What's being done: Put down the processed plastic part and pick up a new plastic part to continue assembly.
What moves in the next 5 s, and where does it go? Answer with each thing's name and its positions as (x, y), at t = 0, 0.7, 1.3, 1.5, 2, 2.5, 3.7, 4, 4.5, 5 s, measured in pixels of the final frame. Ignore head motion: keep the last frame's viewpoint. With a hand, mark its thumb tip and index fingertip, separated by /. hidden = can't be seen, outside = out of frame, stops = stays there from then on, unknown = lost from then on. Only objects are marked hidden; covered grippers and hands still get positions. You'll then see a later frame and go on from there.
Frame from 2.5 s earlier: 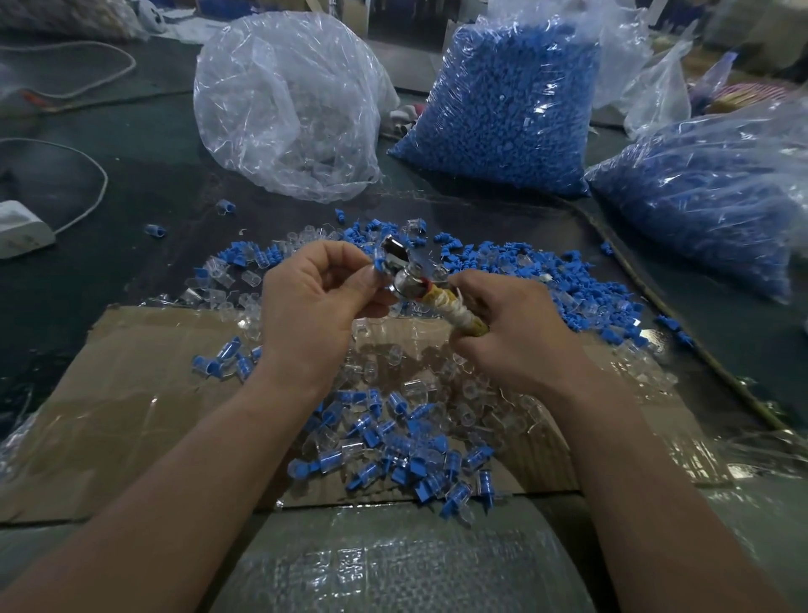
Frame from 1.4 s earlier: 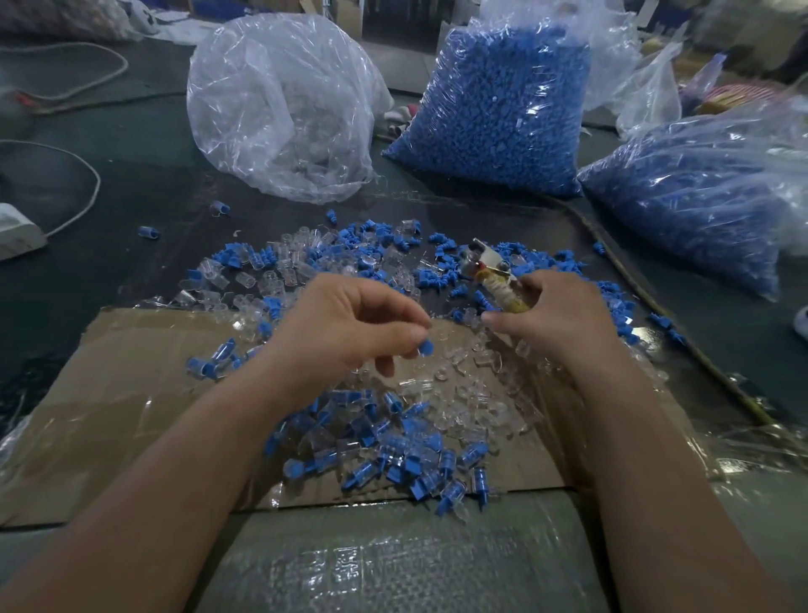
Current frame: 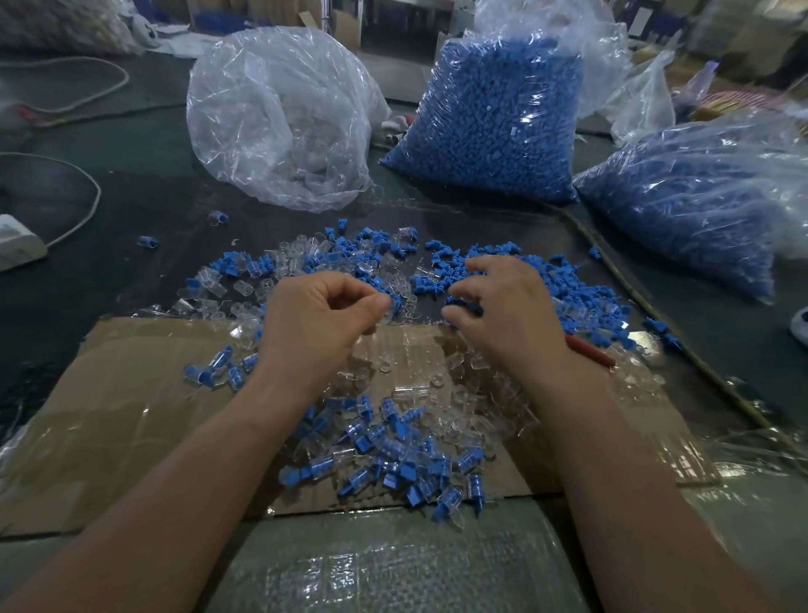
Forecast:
blue and clear plastic part: hidden (402, 329) (425, 284) (405, 288) (398, 299) (400, 293) (398, 302) (402, 309) (402, 312) (402, 317)
left hand: (389, 295)/(388, 305) (383, 292)/(384, 301) (388, 303)/(392, 303) (398, 293)/(411, 314) (393, 307)/(394, 308) (391, 304)/(387, 294) (394, 307)/(394, 296) (400, 319)/(401, 308) (399, 322)/(397, 311) (396, 324)/(396, 316)
right hand: (441, 300)/(447, 283) (402, 325)/(392, 322) (427, 287)/(418, 273) (403, 297)/(399, 274) (396, 314)/(385, 287) (405, 300)/(403, 283) (390, 320)/(386, 285) (395, 323)/(388, 277) (394, 327)/(391, 289) (396, 331)/(391, 288)

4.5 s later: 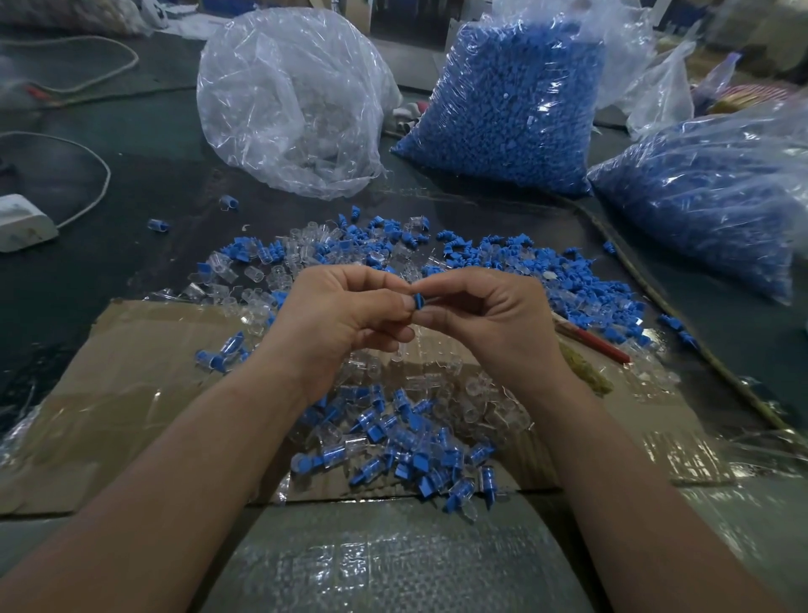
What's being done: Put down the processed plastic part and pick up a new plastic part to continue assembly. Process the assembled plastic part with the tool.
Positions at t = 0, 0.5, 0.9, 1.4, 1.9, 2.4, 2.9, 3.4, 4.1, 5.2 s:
pliers with yellow and red handles: (567, 339) (567, 339) (567, 339) (520, 306) (525, 313) (506, 251) (443, 289) (440, 293) (430, 293) (513, 286)
blue and clear plastic part: (417, 301) (417, 306) (417, 308) (409, 295) (408, 293) (394, 278) (379, 261) (380, 263) (373, 265) hidden
left hand: (414, 311)/(412, 300) (409, 314)/(411, 306) (411, 316)/(416, 310) (406, 302)/(403, 295) (406, 302)/(402, 295) (389, 290)/(389, 282) (380, 271)/(380, 263) (382, 272)/(382, 263) (373, 268)/(373, 263) (470, 423)/(464, 417)
right hand: (408, 316)/(406, 277) (409, 320)/(406, 277) (412, 323)/(407, 276) (512, 314)/(538, 280) (503, 338)/(530, 312) (493, 280)/(507, 249) (443, 317)/(447, 275) (433, 321)/(442, 298) (430, 319)/(436, 307) (490, 307)/(522, 290)

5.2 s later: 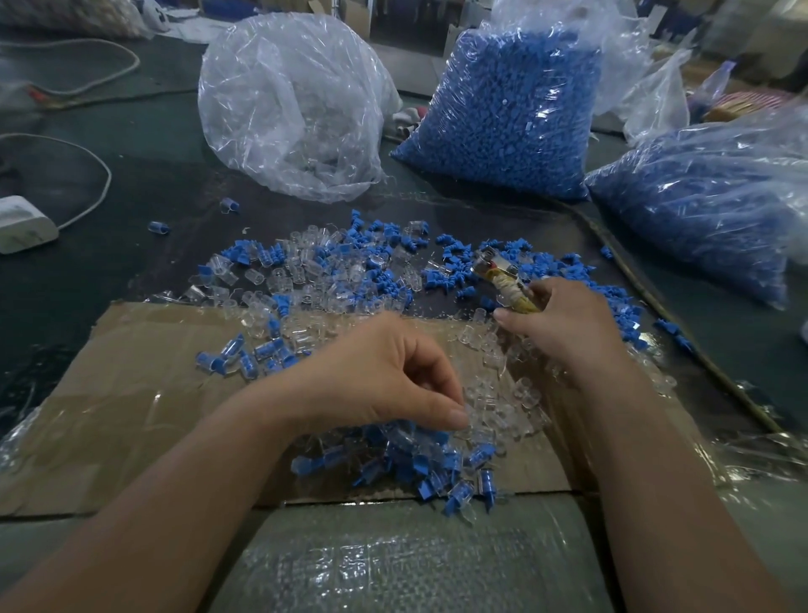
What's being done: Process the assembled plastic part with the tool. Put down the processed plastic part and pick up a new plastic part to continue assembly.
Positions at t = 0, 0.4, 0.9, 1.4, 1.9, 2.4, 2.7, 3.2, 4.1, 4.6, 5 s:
pliers with yellow and red handles: (513, 291) (509, 295) (507, 283) (566, 335) stops
blue and clear plastic part: hidden hidden hidden hidden hidden (429, 290) (413, 301) (413, 302) (415, 292) stops
left hand: (470, 426)/(464, 420) (430, 294)/(425, 324) (388, 261)/(389, 294) (384, 261)/(385, 293) (384, 261)/(386, 292) (397, 283)/(395, 294) (410, 298)/(416, 286) (407, 300)/(402, 302) (405, 298)/(396, 302) (406, 300)/(400, 302) (415, 307)/(414, 309)
right hand: (489, 310)/(521, 294) (488, 307)/(519, 304) (494, 267)/(510, 248) (399, 317)/(386, 274) (420, 308)/(416, 302) (430, 293)/(428, 287) (406, 310)/(410, 296) (409, 311)/(422, 293) (424, 293)/(423, 281) (411, 301)/(423, 294) (411, 312)/(407, 272)

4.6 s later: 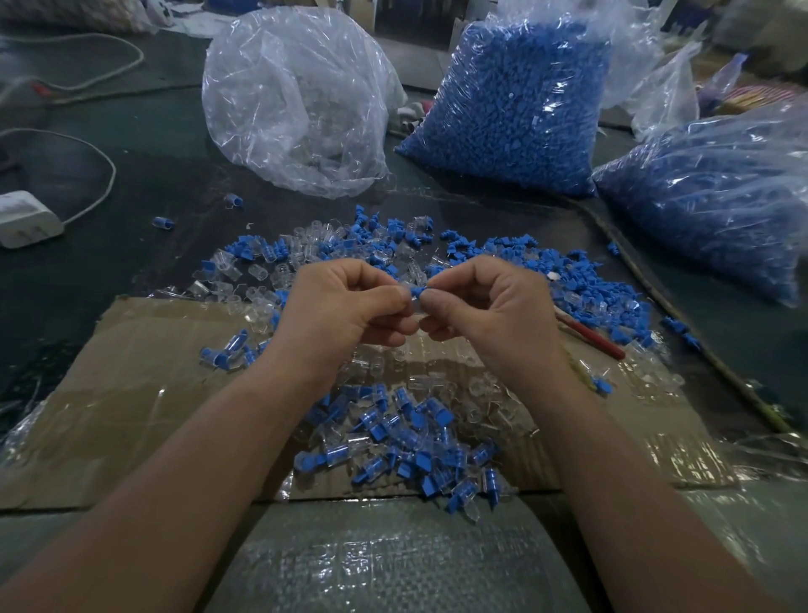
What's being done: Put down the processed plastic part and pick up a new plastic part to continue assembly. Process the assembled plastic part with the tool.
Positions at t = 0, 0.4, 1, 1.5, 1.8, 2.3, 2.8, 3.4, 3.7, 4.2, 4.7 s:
pliers with yellow and red handles: (574, 332) (574, 332) (574, 332) (574, 332) (574, 332) (541, 311) (521, 299) (515, 253) (458, 282) (450, 288) (445, 295)
blue and clear plastic part: (415, 292) (420, 292) (421, 296) (422, 297) (420, 305) (415, 298) (414, 297) (399, 278) (387, 261) stops
left hand: (410, 296)/(404, 298) (419, 303)/(418, 305) (423, 305)/(424, 291) (418, 310)/(419, 296) (421, 315)/(416, 304) (412, 309)/(410, 301) (413, 307)/(410, 301) (397, 289)/(394, 283) (387, 273)/(387, 265) stops
right hand: (414, 297)/(427, 289) (415, 308)/(410, 267) (418, 317)/(422, 292) (419, 313)/(412, 282) (417, 315)/(408, 278) (472, 273)/(475, 249) (494, 323)/(535, 291) (529, 294)/(511, 250) (479, 309)/(454, 258) (474, 315)/(446, 267) (461, 321)/(443, 293)

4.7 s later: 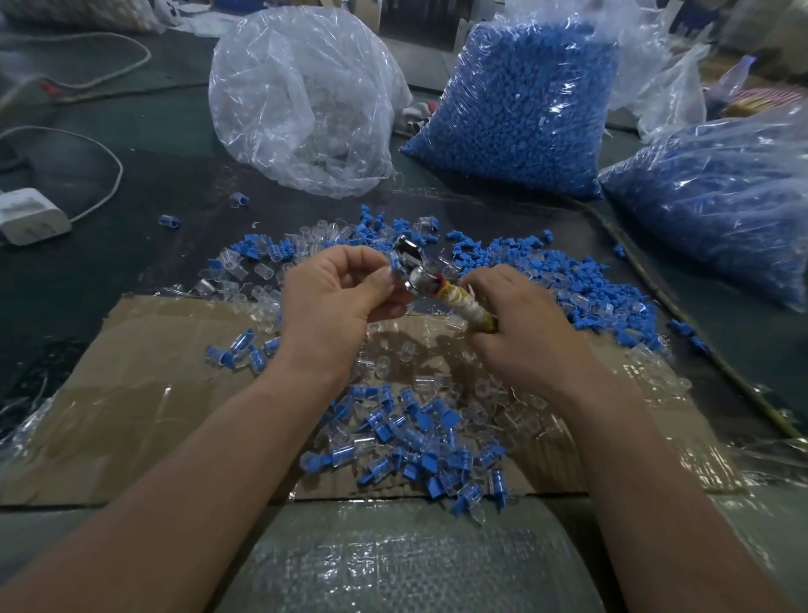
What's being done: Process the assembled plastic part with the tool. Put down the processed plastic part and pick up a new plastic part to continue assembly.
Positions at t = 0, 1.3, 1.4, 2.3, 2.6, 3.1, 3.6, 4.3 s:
pliers with yellow and red handles: (452, 296) (524, 293) (526, 297) (522, 283) (579, 341) stops
blue and clear plastic part: (394, 263) (458, 389) (461, 410) hidden hidden hidden hidden hidden
left hand: (396, 275)/(398, 267) (464, 381)/(479, 368) (471, 404)/(479, 390) (378, 281)/(384, 270) (376, 280)/(380, 264) (379, 280)/(382, 267) (381, 283)/(387, 270) (383, 285)/(389, 274)
right hand: (467, 322)/(450, 294) (508, 322)/(528, 295) (515, 326)/(531, 291) (494, 271)/(506, 245) (420, 299)/(416, 257) (407, 299)/(390, 287) (416, 314)/(399, 312) (398, 357)/(378, 342)

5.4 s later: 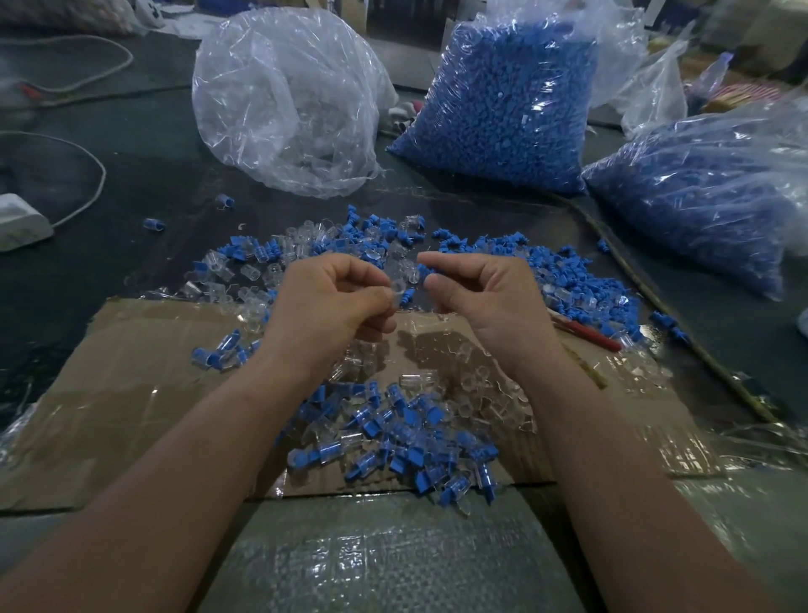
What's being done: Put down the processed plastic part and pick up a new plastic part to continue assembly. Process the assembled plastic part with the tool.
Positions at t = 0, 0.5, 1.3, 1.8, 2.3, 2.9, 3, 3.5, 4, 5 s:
pliers with yellow and red handles: (566, 331) (566, 331) (566, 331) (566, 331) (566, 331) (566, 331) (566, 331) (521, 312) (525, 319) (471, 255)
blue and clear plastic part: (424, 270) (402, 286) (399, 286) (401, 295) (405, 296) (404, 300) (404, 297) (402, 295) (402, 295) (385, 274)
left hand: (394, 292)/(391, 289) (395, 297)/(388, 286) (397, 295)/(400, 280) (397, 303)/(398, 294) (404, 309)/(402, 300) (399, 311)/(398, 304) (399, 308)/(395, 302) (396, 306)/(395, 300) (398, 306)/(394, 300) (380, 283)/(380, 278)
right hand: (420, 283)/(410, 259) (404, 291)/(404, 284) (396, 298)/(385, 270) (395, 313)/(387, 266) (399, 310)/(395, 266) (402, 313)/(397, 286) (434, 282)/(434, 276) (496, 339)/(531, 283) (498, 340)/(528, 298) (465, 288)/(478, 250)

